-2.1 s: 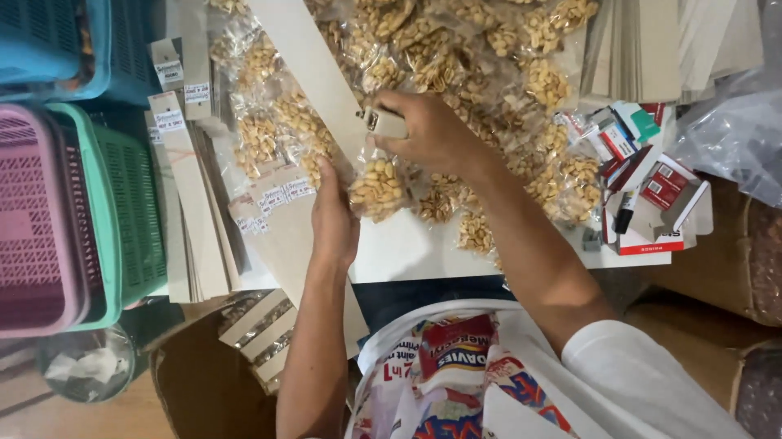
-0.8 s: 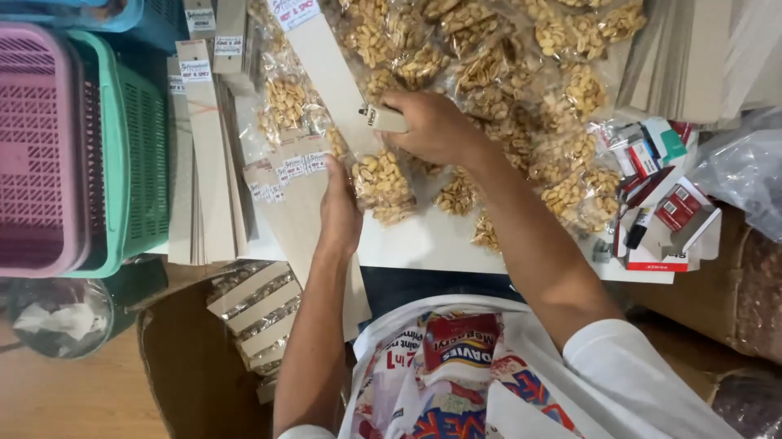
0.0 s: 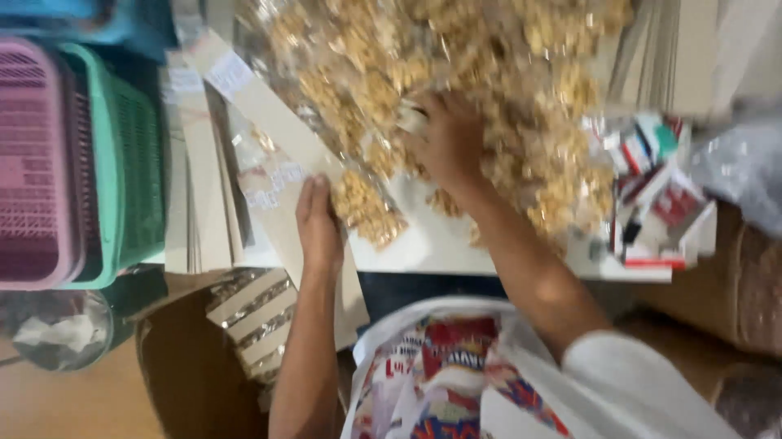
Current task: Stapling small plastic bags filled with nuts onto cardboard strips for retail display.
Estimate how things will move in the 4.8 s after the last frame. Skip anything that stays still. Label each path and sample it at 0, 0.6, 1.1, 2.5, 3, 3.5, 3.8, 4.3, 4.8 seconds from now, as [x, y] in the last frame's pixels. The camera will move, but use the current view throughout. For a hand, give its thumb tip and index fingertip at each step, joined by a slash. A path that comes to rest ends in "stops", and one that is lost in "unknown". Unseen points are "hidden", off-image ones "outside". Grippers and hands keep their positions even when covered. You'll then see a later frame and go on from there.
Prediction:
small beige stapler: [412, 118] [362, 120] [346, 99] [325, 107] [355, 125] [356, 82] [422, 92] [390, 111] [368, 67]
labeled cardboard strip: [275, 119] [297, 120] [315, 128] [294, 146] [316, 133] [342, 153] [342, 139] [350, 143] [360, 155]
small clear bag of nuts: [354, 195] [370, 213] hidden hidden hidden hidden hidden hidden hidden
small clear bag of nuts: hidden hidden hidden hidden [348, 180] [378, 192] [377, 178] [378, 184] hidden
small clear bag of nuts: hidden hidden hidden hidden hidden hidden hidden [411, 148] [384, 183]
left hand: [324, 175]/[314, 173] [334, 178]/[342, 195] [343, 189]/[355, 198] [324, 184]/[325, 211] [304, 169]/[337, 163] [350, 182]/[359, 199] [343, 170]/[343, 196] [331, 156]/[339, 142] [353, 163]/[359, 190]
right hand: [407, 132]/[419, 112] [346, 139]/[351, 118] [328, 96]/[338, 142] [322, 99]/[323, 94] [346, 146]/[342, 111] [340, 77]/[331, 115] [418, 77]/[418, 52] [410, 149]/[375, 106] [346, 64]/[340, 90]

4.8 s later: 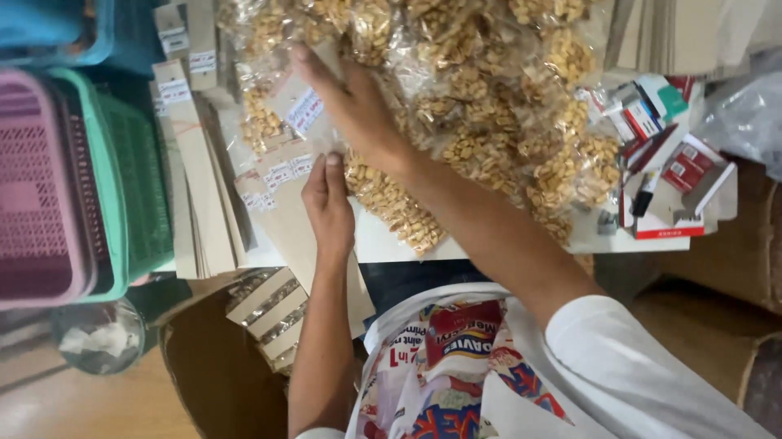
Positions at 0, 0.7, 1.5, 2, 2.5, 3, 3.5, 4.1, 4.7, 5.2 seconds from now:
small beige stapler: [330, 59] [426, 54] [349, 90] [407, 112] [459, 131] [514, 162] [564, 118] [528, 115] [529, 100] [455, 137]
labeled cardboard strip: [340, 149] [344, 146] [353, 157] [374, 161] [113, 434] [266, 340] hidden hidden hidden hidden
labeled cardboard strip: hidden hidden hidden hidden hidden hidden [299, 258] [307, 242] [160, 59] [357, 13]
small clear bag of nuts: hidden [404, 91] [359, 160] [383, 188] [152, 430] hidden hidden hidden hidden hidden
small clear bag of nuts: hidden hidden hidden hidden hidden hidden hidden hidden [495, 86] [427, 189]
left hand: [333, 158]/[343, 184] [319, 150]/[315, 140] [327, 141]/[344, 144] [357, 183]/[371, 177] outside [306, 310]/[294, 299] [350, 308]/[307, 298] [317, 295]/[309, 316] [317, 218]/[328, 228] [408, 157]/[417, 142]
right hand: [302, 58]/[308, 85] [422, 52]/[426, 48] [329, 96]/[335, 87] [370, 61]/[364, 86] [439, 87]/[436, 111] [508, 169]/[489, 134] [532, 115]/[541, 135] [533, 108]/[542, 85] [504, 112]/[517, 92] [436, 149]/[437, 116]

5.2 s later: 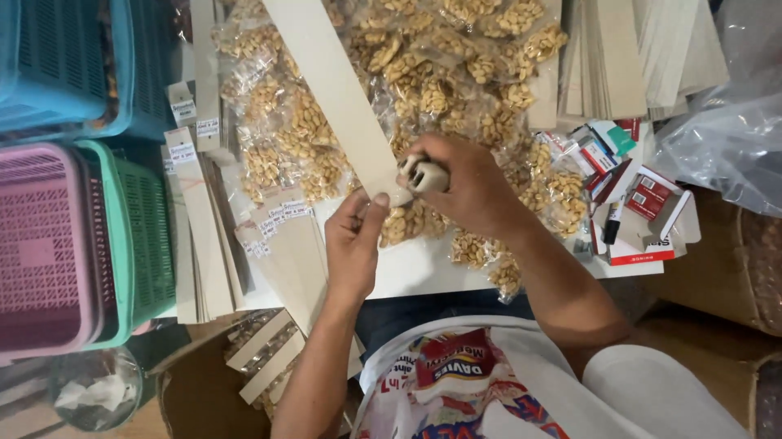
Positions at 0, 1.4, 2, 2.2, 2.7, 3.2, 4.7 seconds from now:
small beige stapler: [425, 176] [417, 142] [405, 82] [421, 73] [402, 131] [408, 87] [444, 103]
labeled cardboard strip: [332, 79] [346, 85] [363, 82] [311, 76] [350, 90] [355, 86] [324, 111]
left hand: [384, 195]/[391, 181] [359, 166]/[378, 169] [383, 179]/[384, 207] [360, 176]/[360, 187] [347, 166]/[369, 167] [379, 171]/[374, 195] [358, 182]/[352, 174]
right hand: [409, 187]/[407, 158] [400, 166]/[411, 146] [396, 77]/[361, 100] [414, 71]/[421, 48] [387, 148]/[392, 118] [396, 79]/[372, 109] [441, 116]/[440, 115]

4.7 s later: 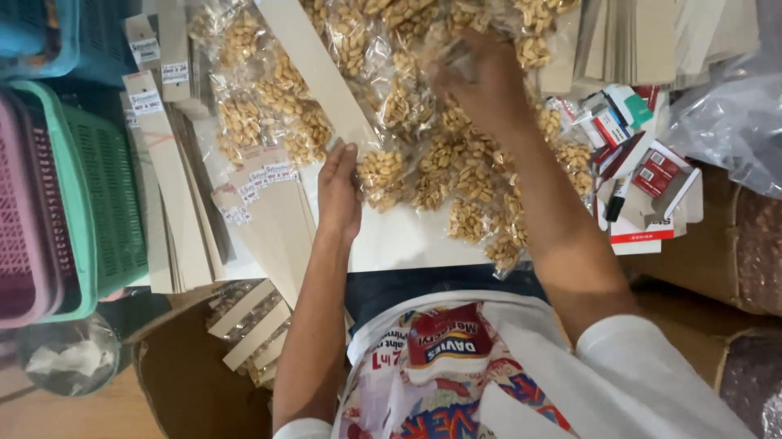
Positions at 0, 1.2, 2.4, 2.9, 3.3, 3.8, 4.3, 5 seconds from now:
small beige stapler: [455, 61] [474, 62] [409, 127] [414, 80] [487, 139] [432, 131] [444, 85] [420, 219]
labeled cardboard strip: [315, 63] [312, 69] [320, 86] [348, 80] [364, 111] [378, 108] [409, 118] [380, 115]
small clear bag of nuts: [436, 46] [388, 170] hidden hidden hidden hidden hidden hidden
small clear bag of nuts: hidden [476, 22] [383, 181] [398, 184] [419, 206] hidden hidden hidden
small clear bag of nuts: hidden hidden hidden hidden [523, 102] [407, 185] [430, 200] hidden
left hand: [353, 149]/[346, 139] [361, 156]/[347, 142] [355, 161]/[372, 165] [374, 169]/[378, 189] [394, 183]/[405, 193] [365, 166]/[389, 171] [410, 180]/[406, 206] [381, 154]/[395, 160]
right hand: [450, 76]/[449, 75] [470, 68]/[481, 38] [392, 152]/[398, 124] [400, 72]/[391, 107] [473, 139]/[492, 101] [421, 138]/[422, 125] [434, 79]/[422, 121] [397, 196]/[408, 187]

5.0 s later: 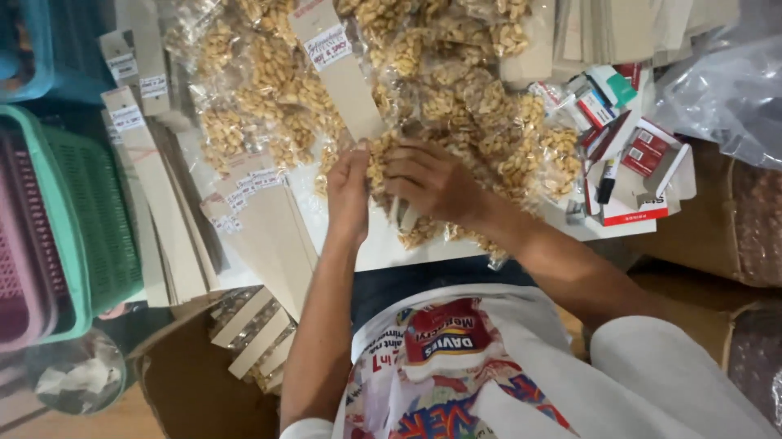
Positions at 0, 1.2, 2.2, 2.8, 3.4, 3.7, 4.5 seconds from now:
small beige stapler: [403, 213] [438, 73] [448, 62] [382, 85] [408, 38] [456, 28] [367, 98]
labeled cardboard strip: [357, 112] [353, 119] [347, 120] [353, 127] [377, 132] [344, 142] [356, 141]
small clear bag of nuts: hidden [446, 116] [376, 161] hidden hidden hidden hidden
small clear bag of nuts: hidden hidden hidden [375, 161] [390, 158] [364, 164] hidden
left hand: [361, 152]/[376, 156] [348, 143]/[349, 128] [342, 137]/[337, 162] [337, 132]/[344, 122] [361, 141]/[361, 161] [328, 136]/[320, 150] [310, 129]/[336, 110]
right hand: [378, 192]/[389, 182] [410, 85]/[421, 106] [460, 79]/[455, 52] [364, 101]/[365, 92] [396, 44]/[395, 52] [472, 35]/[465, 1] [358, 101]/[352, 91]

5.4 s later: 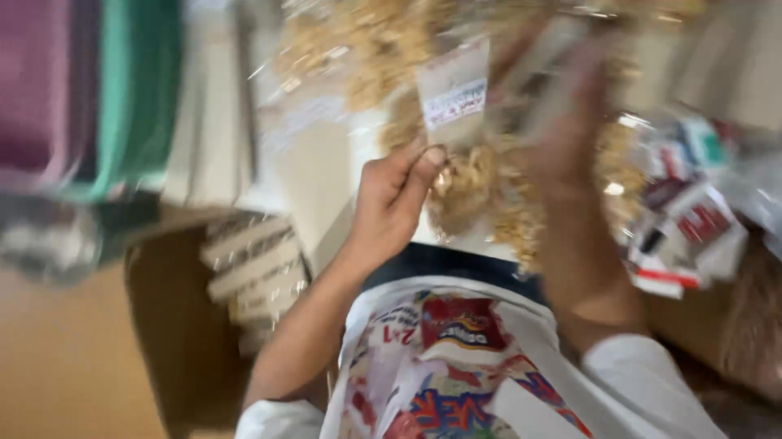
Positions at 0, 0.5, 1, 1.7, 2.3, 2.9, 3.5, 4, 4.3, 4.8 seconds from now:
small beige stapler: [547, 73] hidden hidden [514, 253] [486, 201] [417, 237] [448, 170] [413, 223] [446, 127] [434, 100]
labeled cardboard strip: [455, 140] [212, 215] [291, 285] hidden hidden hidden hidden hidden hidden hidden
labeled cardboard strip: hidden hidden hidden [307, 198] [283, 129] [352, 43] [317, 58] [376, 61] [361, 55] [354, 55]
small clear bag of nuts: [462, 177] [241, 222] hidden hidden hidden hidden hidden hidden hidden hidden
small clear bag of nuts: hidden hidden hidden hidden [508, 166] [402, 172] [409, 175] [394, 172] [393, 154] [391, 150]
left hand: [436, 154]/[438, 180] [198, 225]/[217, 229] [335, 261]/[338, 251] [317, 272]/[298, 266] [330, 255]/[308, 240] [380, 152]/[387, 135] [334, 131]/[346, 125] [388, 138]/[397, 128] [370, 124]/[377, 149] [365, 122]/[383, 125]

